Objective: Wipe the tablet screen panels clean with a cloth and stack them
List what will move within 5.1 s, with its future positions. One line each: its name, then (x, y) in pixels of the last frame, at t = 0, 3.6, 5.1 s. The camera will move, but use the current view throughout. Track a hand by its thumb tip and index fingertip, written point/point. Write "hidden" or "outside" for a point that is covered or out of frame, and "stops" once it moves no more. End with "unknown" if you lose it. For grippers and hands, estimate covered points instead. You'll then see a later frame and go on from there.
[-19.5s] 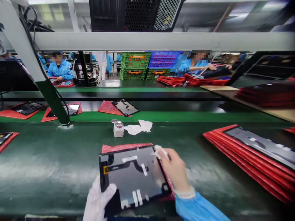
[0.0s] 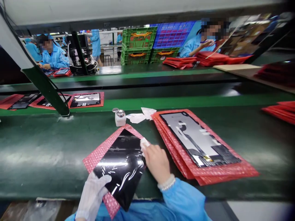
white wiping cloth: (145, 144) (252, 160) hidden
tablet screen panel: (121, 167) (117, 97) (117, 97)
tablet screen panel: (197, 138) (197, 138) (148, 161)
red bubble-wrap sleeve: (202, 144) (202, 144) (152, 167)
left hand: (108, 176)/(112, 173) (190, 152)/(189, 160) (128, 154)/(130, 147)
right hand: (143, 152)/(141, 149) (256, 158)/(242, 155) unknown

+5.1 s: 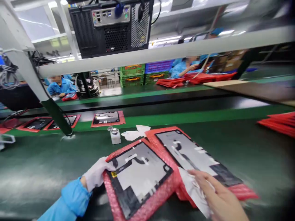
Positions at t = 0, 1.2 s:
tablet screen panel: (138, 177) (117, 178)
red bubble-wrap sleeve: (140, 182) (121, 184)
left hand: (117, 167)/(120, 162) (109, 192)/(112, 177)

